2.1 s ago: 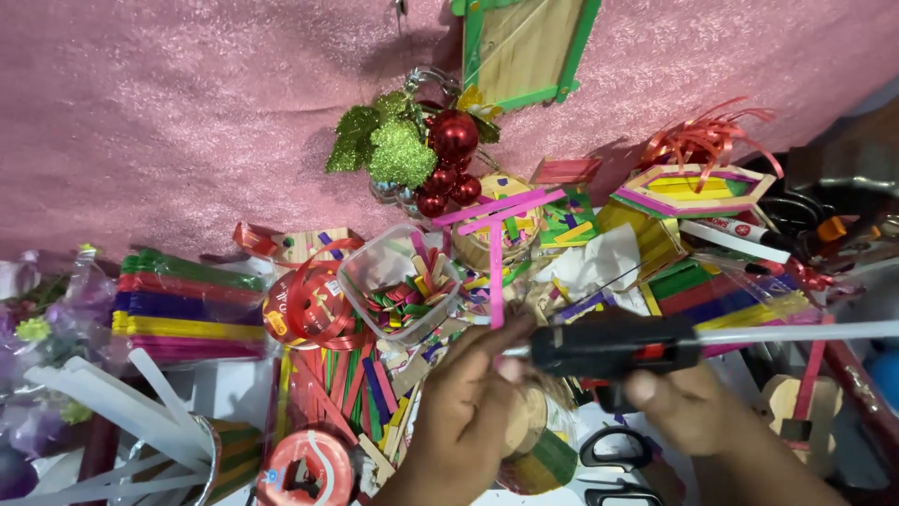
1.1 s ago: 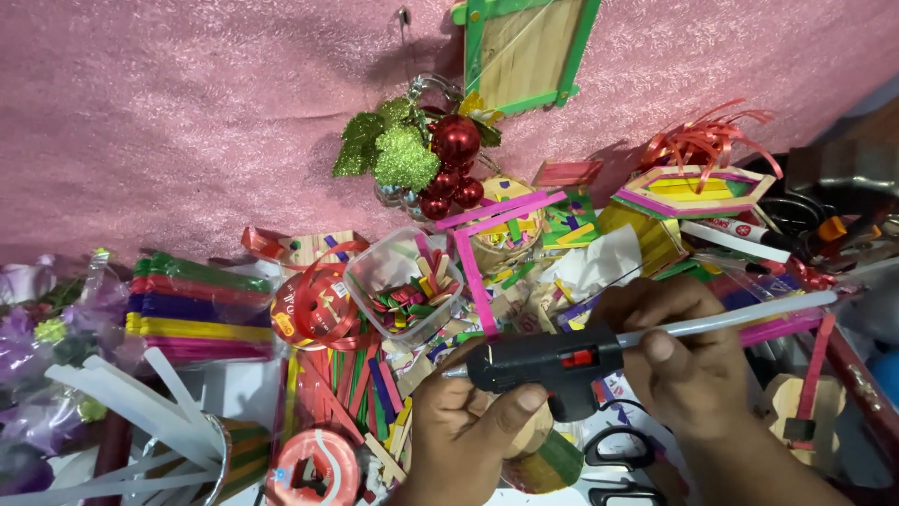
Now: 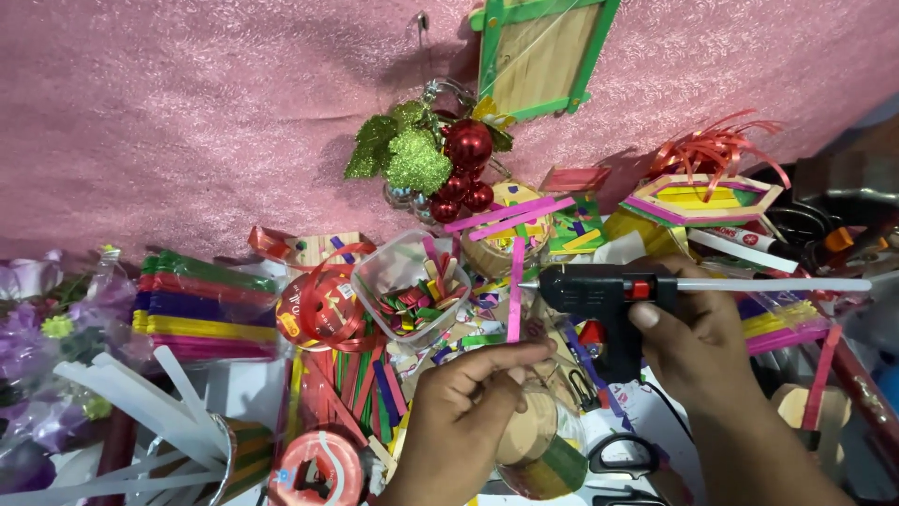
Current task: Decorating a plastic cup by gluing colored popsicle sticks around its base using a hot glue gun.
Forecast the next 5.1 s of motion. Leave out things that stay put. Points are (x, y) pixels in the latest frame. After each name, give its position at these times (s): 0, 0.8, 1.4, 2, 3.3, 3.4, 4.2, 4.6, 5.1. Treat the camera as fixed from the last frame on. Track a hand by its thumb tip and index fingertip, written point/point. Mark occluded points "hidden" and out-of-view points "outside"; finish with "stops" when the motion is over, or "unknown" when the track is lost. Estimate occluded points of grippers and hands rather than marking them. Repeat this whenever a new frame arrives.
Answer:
black hot glue gun: (607, 297) (609, 306) (629, 292) (669, 276) (660, 284) (653, 288) (666, 283) (664, 283) (634, 313)
pink popsicle stick: (515, 292) (520, 295) (533, 300) (538, 301) (542, 305) (542, 305) (545, 308) (545, 308) (537, 300)
left hand: (513, 381)/(548, 350) (514, 380)/(553, 361) (516, 384)/(557, 373) (515, 385)/(557, 374) (520, 385)/(557, 371) (519, 385)/(557, 373) stops
right hand: (642, 309)/(639, 283) (644, 306)/(639, 285) (664, 296)/(658, 275) (715, 285)/(704, 254) (664, 309)/(679, 283) (655, 314)/(677, 283) (669, 307)/(683, 278) (668, 308)/(681, 277) (640, 338)/(651, 306)

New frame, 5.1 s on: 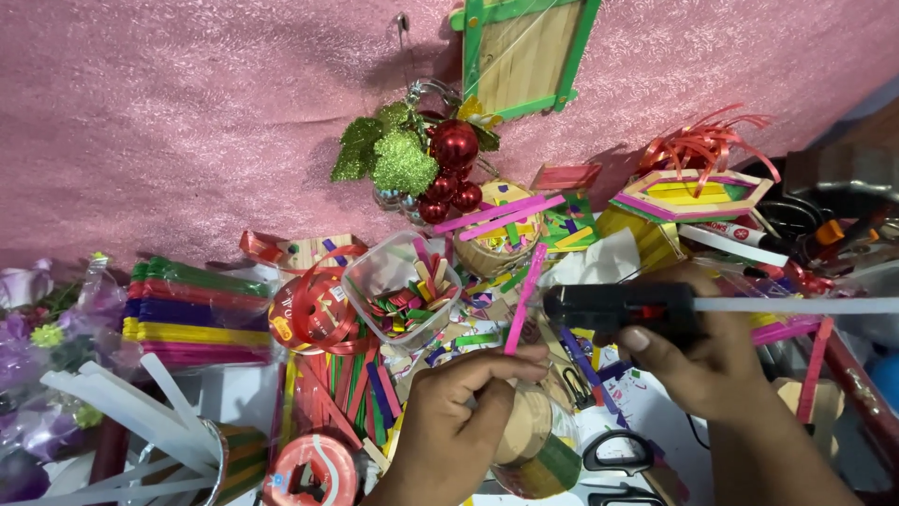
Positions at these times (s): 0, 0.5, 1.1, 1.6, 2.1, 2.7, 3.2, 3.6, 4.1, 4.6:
black hot glue gun: (624, 309) (615, 320) (613, 321) (620, 314) (630, 305) (645, 292) (659, 282) (690, 271) (641, 308) (640, 311)
pink popsicle stick: (525, 298) (523, 297) (525, 299) (525, 298) (529, 302) (532, 303) (536, 307) (515, 295) (517, 293) (542, 306)
right hand: (630, 334)/(641, 302) (619, 347)/(625, 317) (622, 349)/(626, 310) (627, 340)/(634, 307) (638, 331)/(649, 298) (646, 321)/(664, 292) (658, 307)/(678, 277) (706, 294)/(711, 250) (643, 323)/(639, 303) (644, 328)/(633, 348)

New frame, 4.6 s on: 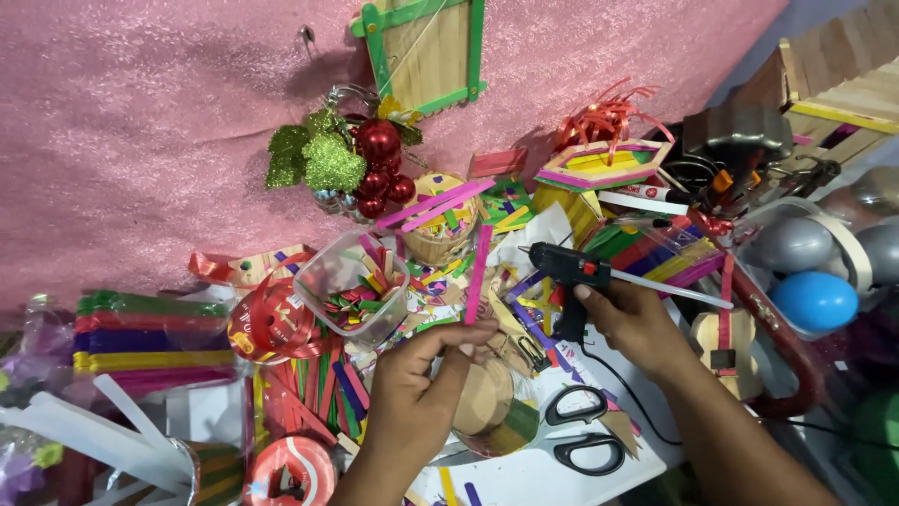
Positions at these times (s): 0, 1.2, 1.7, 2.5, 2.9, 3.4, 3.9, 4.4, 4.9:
pink popsicle stick: (478, 275) (545, 253) (544, 227) (632, 256) (571, 312) (549, 328) (545, 333) stops
clear plastic cup with colored sticks: (493, 405) (489, 375) (507, 360) (515, 363) (508, 365) (506, 368) (510, 372) (517, 376) (518, 375)
left hand: (467, 343)/(488, 334) (509, 427)/(517, 408) (548, 425)/(483, 311) (542, 428)/(498, 297) (545, 426)/(500, 318) (548, 424)/(504, 316) (552, 431)/(512, 324) (556, 437)/(519, 330) (557, 436)/(527, 333)
right hand: (580, 287)/(576, 308) (585, 323)/(594, 303) (548, 378)/(569, 289) (756, 206)/(744, 195) (585, 229)/(573, 218) (556, 252)/(543, 241) (546, 260)/(531, 246) (542, 263)/(528, 250) (539, 265)/(530, 259)

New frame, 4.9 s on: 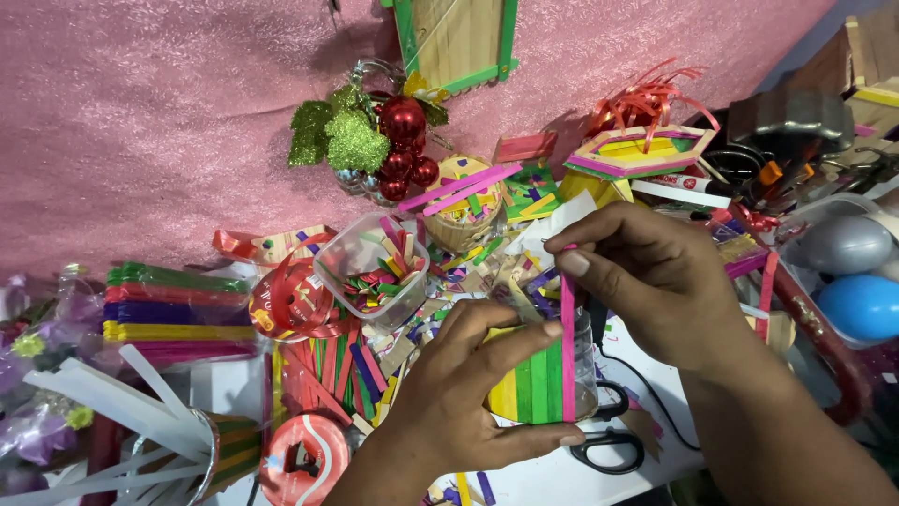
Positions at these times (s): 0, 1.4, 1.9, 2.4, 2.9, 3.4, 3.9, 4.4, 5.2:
pink popsicle stick: (567, 335) (553, 339) (460, 326) (455, 338) (453, 336) (456, 333) (462, 334) (478, 331) (551, 379)
clear plastic cup with colored sticks: (539, 371) (531, 370) (503, 293) (496, 293) (494, 296) (500, 292) (506, 299) (507, 303) (492, 328)
left hand: (578, 437)/(552, 328) (544, 387)/(505, 325) (504, 344)/(498, 319) (501, 338)/(504, 333) (497, 340)/(500, 329) (491, 336)/(493, 333) (494, 342)/(489, 332) (505, 347)/(495, 336) (463, 361)/(466, 358)
right hand: (568, 258)/(557, 250) (561, 372)/(566, 372) (574, 325)/(557, 242) (553, 334)/(541, 265) (552, 329)/(544, 265) (553, 333)/(549, 264) (550, 343)/(555, 278) (542, 346)/(546, 271) (578, 334)/(527, 332)

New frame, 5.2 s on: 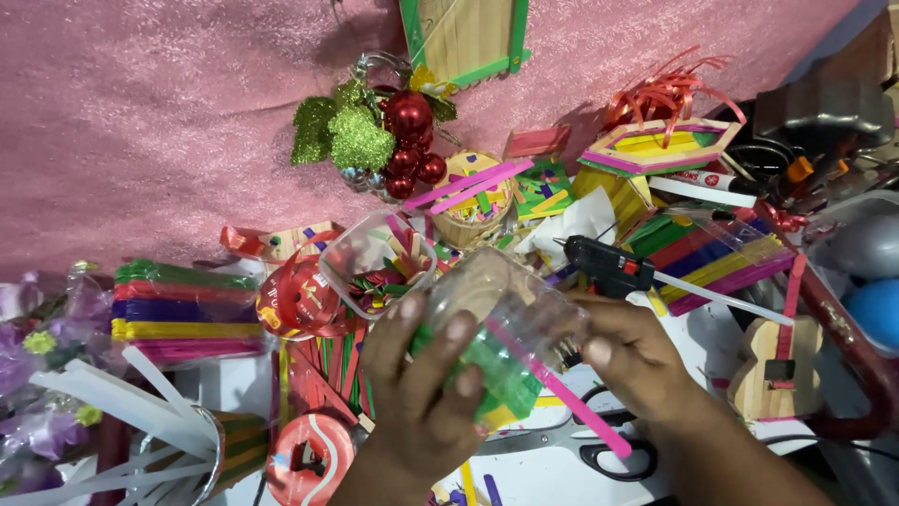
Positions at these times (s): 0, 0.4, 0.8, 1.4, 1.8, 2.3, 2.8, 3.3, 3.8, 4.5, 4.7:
pink popsicle stick: (559, 389) hidden hidden hidden hidden hidden (552, 333) (622, 346) (566, 328) (537, 306) (515, 300)
clear plastic cup with colored sticks: (499, 335) (550, 344) (560, 350) (565, 371) (575, 392) (555, 386) (495, 339) (512, 303) (481, 317) (474, 313) (445, 309)
left hand: (468, 369)/(470, 369) (552, 432)/(447, 269) (550, 443)/(486, 260) (561, 459)/(494, 266) (562, 494)/(536, 312) (543, 476)/(512, 290) (447, 398)/(461, 263) (524, 421)/(442, 249) (494, 372)/(433, 258) (476, 350)/(443, 270) (458, 350)/(418, 264)
right hand: (588, 342)/(535, 337) (545, 332)/(545, 318) (563, 352)/(556, 304) (560, 344)/(545, 313) (577, 336)/(548, 321) (554, 346)/(538, 332) (613, 348)/(567, 298) (567, 361)/(563, 353) (586, 380)/(578, 328) (616, 462)/(578, 412) (630, 467)/(588, 413)

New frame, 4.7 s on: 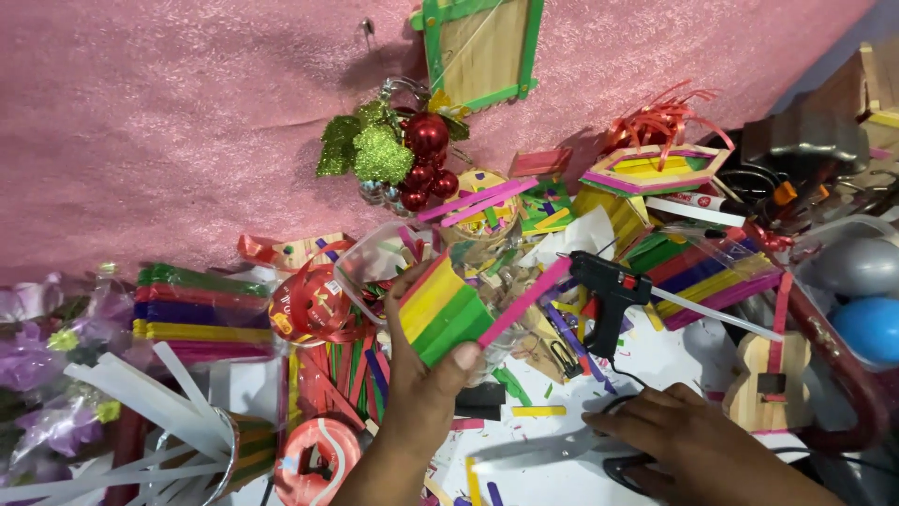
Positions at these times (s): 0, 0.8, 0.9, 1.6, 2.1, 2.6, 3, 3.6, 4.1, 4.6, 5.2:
pink popsicle stick: (524, 302) (556, 333) (563, 342) (564, 348) (498, 279) (521, 298) (536, 304) (556, 311) (569, 335) (564, 334) (565, 346)
clear plastic cup with colored sticks: (458, 309) (482, 322) (490, 325) (515, 335) (511, 338) (509, 363) (507, 349) (528, 397) (534, 411) (533, 411) (528, 418)
black-handled scissors: (583, 444) (626, 404) (621, 402) (618, 399) (622, 391) (599, 386) (601, 390) (626, 361) (610, 372) (603, 370) (600, 376)
left hand: (472, 346)/(431, 269) (497, 352)/(457, 279) (505, 357)/(467, 282) (528, 391)/(493, 278) (459, 344)/(474, 295) (480, 390)/(533, 299) (459, 346)/(494, 332) (472, 335)/(512, 324) (487, 331)/(544, 331) (486, 330)/(542, 334) (488, 336)/(533, 336)
right hand: (629, 474)/(589, 420) (629, 453)/(614, 385) (619, 448)/(603, 379) (610, 443)/(601, 364) (616, 436)/(603, 360) (595, 444)/(593, 383) (606, 453)/(604, 368) (644, 418)/(617, 369) (655, 425)/(607, 394) (652, 417)/(607, 398) (645, 429)/(608, 409)

